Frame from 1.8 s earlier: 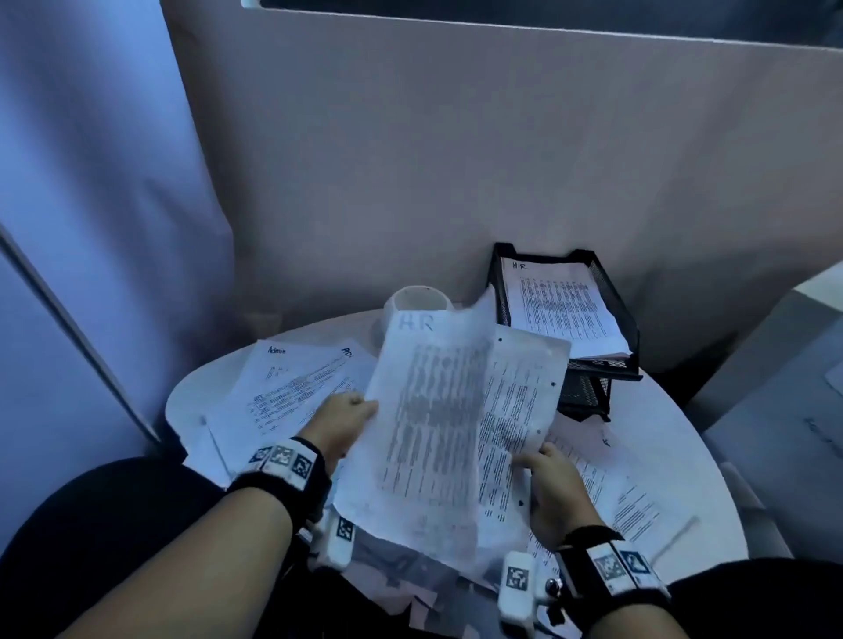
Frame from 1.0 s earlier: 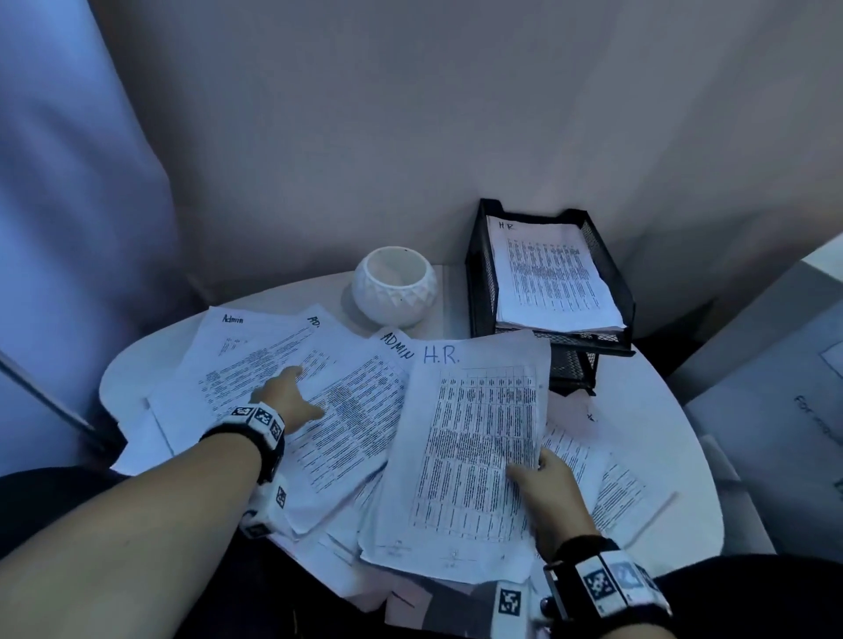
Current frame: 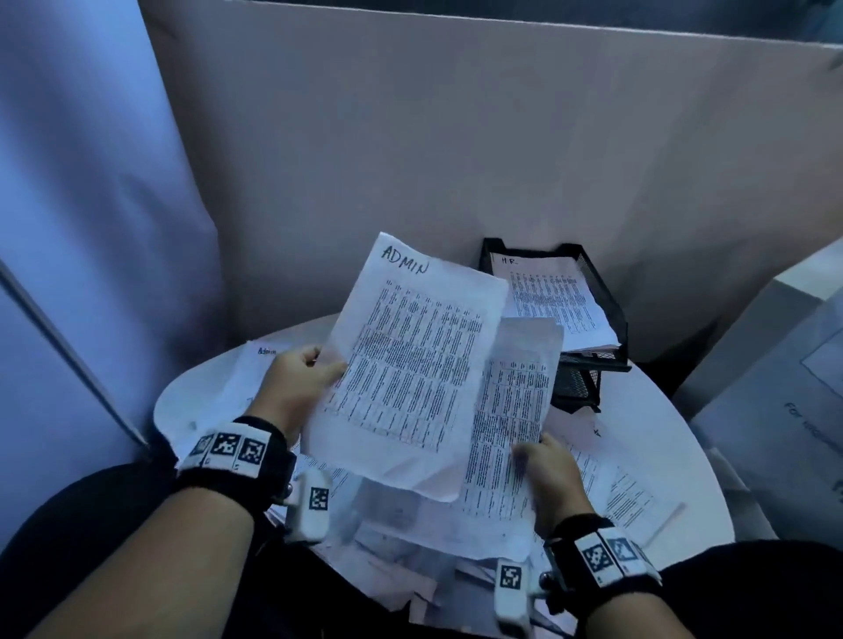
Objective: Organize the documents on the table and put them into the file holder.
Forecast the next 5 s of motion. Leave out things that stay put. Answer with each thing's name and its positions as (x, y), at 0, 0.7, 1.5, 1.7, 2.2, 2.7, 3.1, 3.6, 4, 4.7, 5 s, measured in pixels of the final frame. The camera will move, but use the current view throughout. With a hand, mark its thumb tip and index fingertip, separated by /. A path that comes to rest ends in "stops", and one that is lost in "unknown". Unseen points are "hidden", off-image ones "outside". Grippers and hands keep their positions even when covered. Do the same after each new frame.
printed sheet with large ADMIN heading: (408, 362) (424, 404) (404, 401) (394, 400) (398, 396) (443, 320) (423, 312) (391, 303) (408, 290) (437, 263) (439, 321)
unlabelled sheet with printed table: (589, 468) (538, 473) (547, 460) (550, 456) (508, 403) (445, 451) (411, 441) (391, 432) (408, 426) hidden hidden
unlabelled sheet with printed table: hidden hidden hidden hidden hidden hidden (521, 504) (553, 466) (539, 388) (448, 396) (456, 417)
left hand: (346, 366)/(348, 368) (379, 419)/(376, 418) (362, 416)/(357, 414) (355, 417)/(357, 411) (383, 417)/(382, 411) (402, 419)/(404, 416) (372, 408)/(372, 420) (347, 407)/(353, 414) (377, 405)/(378, 403) (409, 398)/(406, 396) (417, 406)/(413, 390)
right hand: (517, 463)/(512, 453) (540, 474)/(544, 456) (598, 462)/(589, 479) (589, 426)/(577, 429) (580, 400)/(573, 403) (512, 447)/(513, 444) (572, 503)/(600, 490) (582, 421)/(599, 430) (607, 383)/(612, 384) (503, 422)/(510, 402) (515, 417)/(522, 400)

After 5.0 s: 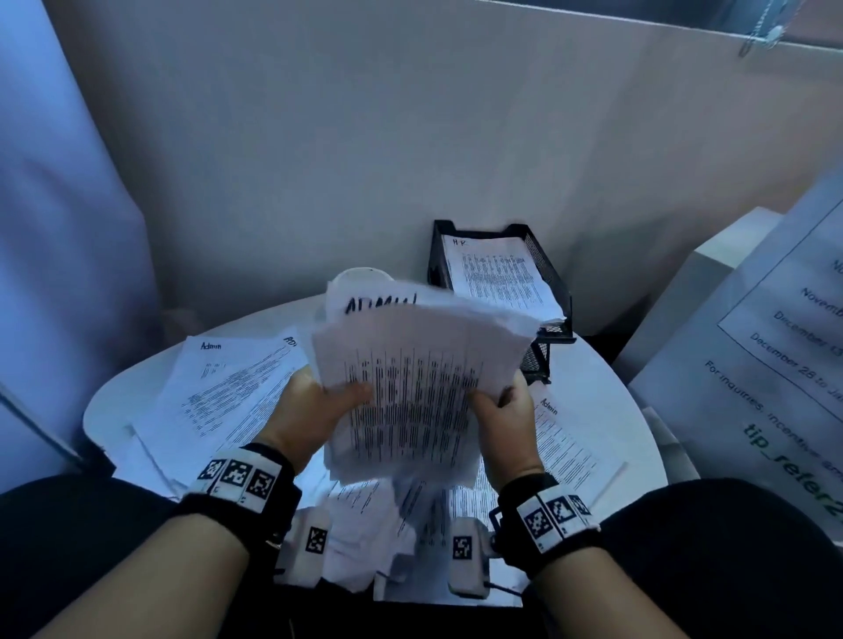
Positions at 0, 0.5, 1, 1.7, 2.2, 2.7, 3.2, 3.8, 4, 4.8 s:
unlabelled sheet with printed table: (411, 395) (409, 408) (371, 342) (527, 291) (497, 270) (500, 278) stops
hole-punched sheet marked H.R: hidden hidden hidden (368, 439) (368, 439) (368, 439) (360, 447) (416, 416) (431, 385) (362, 418)
printed sheet marked Task List: hidden hidden hidden (378, 419) (378, 419) (378, 419) (378, 419) (378, 419) (378, 419) (460, 480)
left hand: (373, 388)/(367, 373) (361, 406)/(366, 400) (332, 347)/(333, 340) (361, 370)/(363, 370) (355, 375)/(354, 378) (354, 375)/(352, 379) (348, 382)/(347, 386) (354, 398)/(355, 399) (369, 399)/(354, 373) (310, 399)/(312, 414)
right hand: (468, 392)/(475, 374) (465, 415)/(457, 394) (420, 443)/(418, 444) (536, 346)/(534, 333) (507, 309)/(503, 297) (459, 377)/(457, 378) (397, 461)/(407, 461) (480, 416)/(479, 419) (487, 413)/(491, 409) (493, 455)/(501, 463)

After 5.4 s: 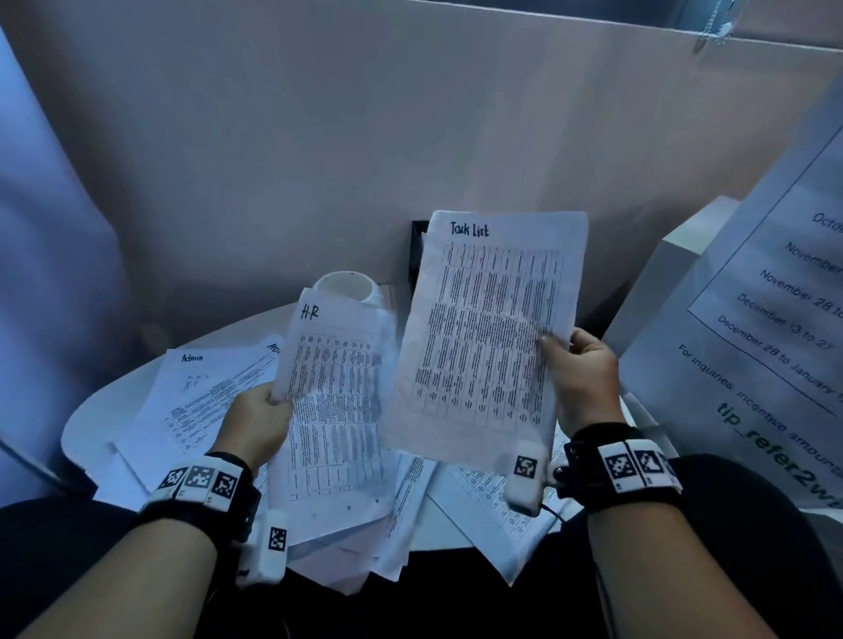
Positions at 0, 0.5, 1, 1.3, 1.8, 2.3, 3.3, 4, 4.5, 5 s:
hole-punched sheet marked H.R: (332, 415) (327, 326) (321, 331) (318, 332) (324, 332) (320, 326) hidden hidden hidden hidden
printed sheet marked Task List: (485, 340) (383, 435) (361, 439) (360, 440) (362, 440) (349, 477) hidden hidden hidden hidden
printed sheet marked Admin: (494, 507) (494, 507) (515, 452) (511, 458) (530, 392) (449, 340) (346, 422) (349, 416) (327, 411) hidden
printed sheet marked ADMIN: hidden hidden hidden hidden hidden hidden (430, 444) (445, 429) (429, 375) (383, 421)
left hand: (283, 406)/(288, 419) (327, 386)/(341, 405) (326, 420)/(326, 419) (323, 421)/(323, 418) (325, 421)/(325, 421) (326, 414)/(329, 411) (294, 420)/(310, 412) (288, 419)/(305, 409) (303, 413)/(313, 406) (332, 400)/(345, 404)
right hand: (539, 339)/(535, 332) (435, 429)/(433, 421) (526, 466)/(550, 464) (532, 489)/(572, 471) (558, 422)/(544, 420) (488, 362)/(494, 351) (455, 455)/(453, 442) (465, 389)/(455, 392) (489, 352)/(488, 348) (431, 428)/(435, 415)

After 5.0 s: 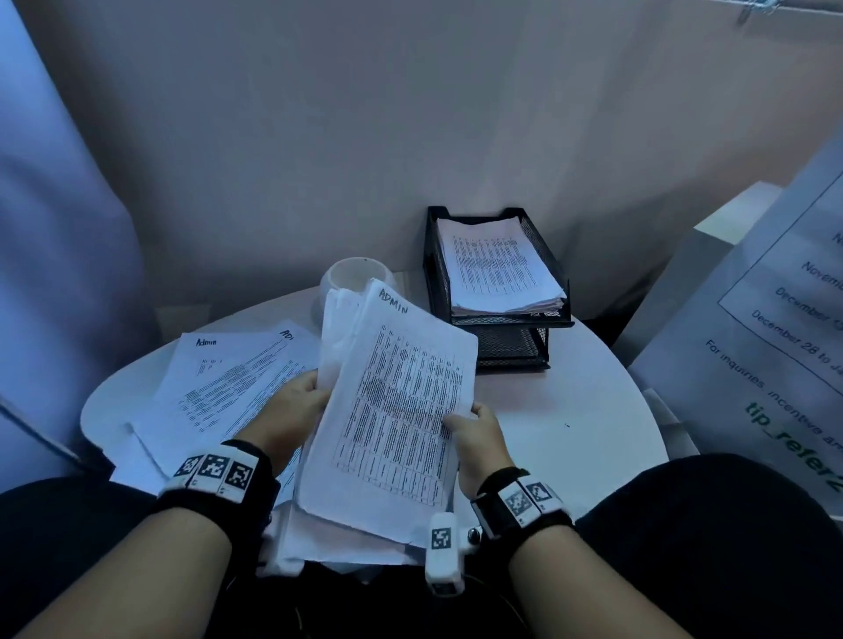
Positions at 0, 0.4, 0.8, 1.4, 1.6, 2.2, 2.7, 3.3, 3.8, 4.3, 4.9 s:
printed sheet marked ADMIN: (395, 411) (380, 408) (335, 383) (336, 392) (334, 392) (337, 389) (412, 288) (378, 272) hidden hidden hidden
printed sheet marked I-T: hidden hidden (427, 433) (418, 427) (419, 430) (493, 347) (394, 431) (393, 365) (393, 394) (360, 347) (431, 381)
left hand: (344, 389)/(357, 393) (324, 393)/(336, 388) (282, 376)/(299, 369) (283, 380)/(298, 374) (281, 378)/(297, 372) (289, 375)/(304, 371) (336, 376)/(359, 375) (342, 375)/(345, 373) (334, 412)/(339, 411) (334, 374)/(335, 378) (346, 384)/(343, 389)
right hand: (443, 420)/(448, 406) (434, 421)/(427, 402) (436, 443)/(437, 438) (422, 434)/(428, 435) (445, 401)/(448, 407) (569, 326)/(567, 326) (464, 399)/(464, 392) (465, 355)/(465, 353) (451, 400)/(449, 364) (451, 408)/(480, 402) (465, 448)/(460, 440)

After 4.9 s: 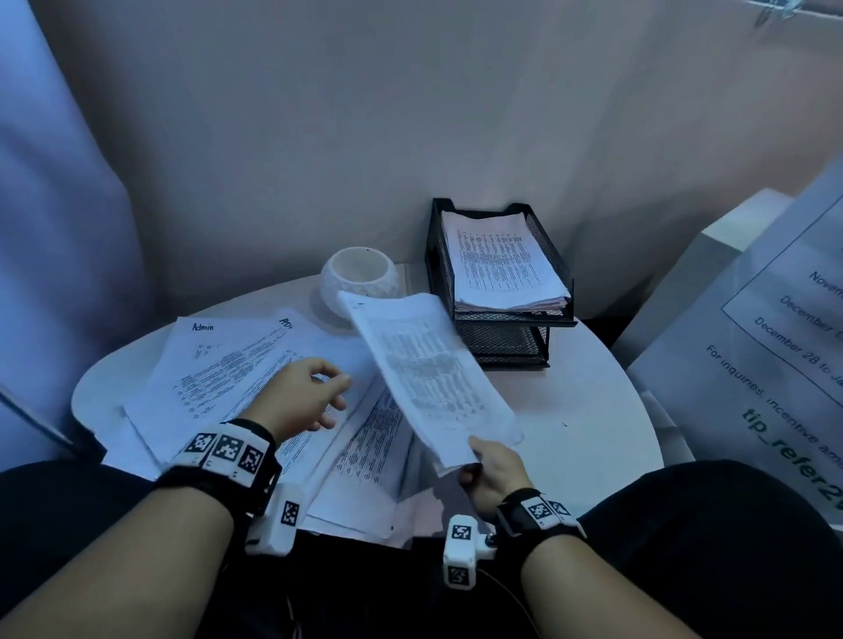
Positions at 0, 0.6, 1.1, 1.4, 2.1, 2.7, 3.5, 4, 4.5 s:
printed sheet marked I-T: (432, 375) (511, 355) (487, 344) (502, 341) stops
unlabelled sheet with printed table: hidden (323, 412) (323, 412) (323, 412) (275, 400) (280, 398) (426, 373) (439, 387) (436, 403)
printed sheet marked H.R: hidden hidden hidden hidden hidden hidden (316, 413) (315, 414) (311, 335)
left hand: (348, 376)/(344, 382) (337, 379)/(348, 373) (333, 376)/(345, 372) (325, 372)/(338, 365) (248, 326)/(266, 317) (255, 324)/(272, 316) (288, 383)/(284, 370) (279, 429)/(249, 393) (259, 327)/(262, 337)
right hand: (464, 444)/(459, 437) (523, 384)/(519, 381) (492, 344)/(490, 339) (462, 350)/(461, 347) (321, 401)/(368, 387) (320, 437)/(357, 371) (490, 409)/(482, 409) (501, 431)/(494, 426) (497, 431)/(481, 429)

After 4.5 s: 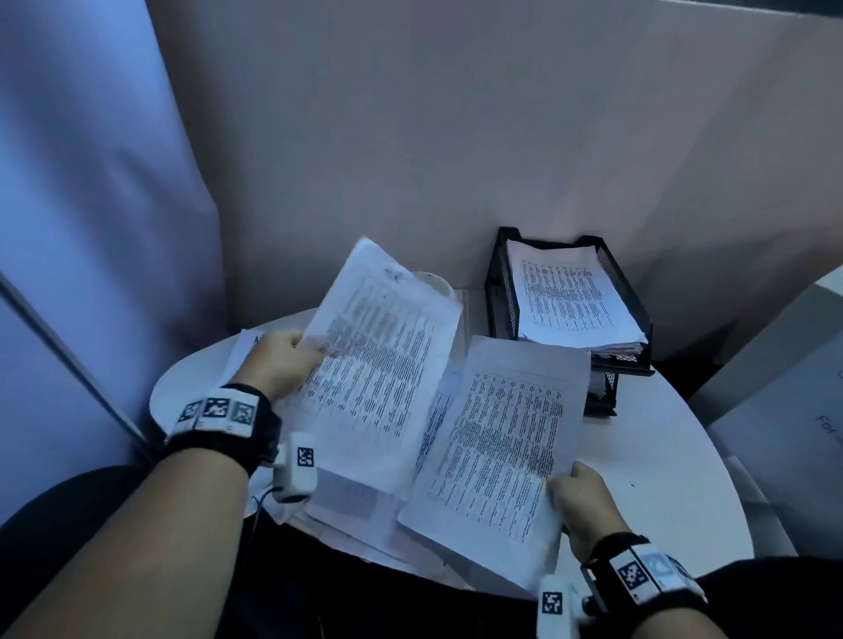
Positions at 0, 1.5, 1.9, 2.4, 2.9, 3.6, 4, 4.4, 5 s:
unlabelled sheet with printed table: (501, 455) (333, 481) (343, 505) hidden hidden hidden hidden hidden hidden
printed sheet marked H.R: (373, 362) (358, 348) (368, 366) (406, 381) (385, 388) (363, 376) (373, 377) (394, 313) (272, 230)
white sheet with printed table: hidden (441, 455) (467, 464) (515, 410) (387, 539) hidden hidden hidden hidden
hole-punched sheet marked I.T.: hidden hidden hidden hidden (481, 473) (496, 399) (489, 376) (448, 401) (346, 301)
left hand: (324, 351)/(326, 360) (308, 357)/(319, 350) (316, 373)/(329, 366) (354, 404)/(361, 399) (332, 407)/(346, 395) (306, 398)/(325, 390) (348, 405)/(355, 395) (391, 374)/(389, 380) (291, 335)/(285, 328)
right hand: (558, 487)/(541, 481) (456, 478)/(464, 482) (529, 470)/(514, 466) (526, 456)/(520, 448) (515, 473)/(518, 466) (566, 410)/(559, 415) (548, 418)/(545, 415) (493, 460)/(485, 428) (442, 459)/(458, 444)

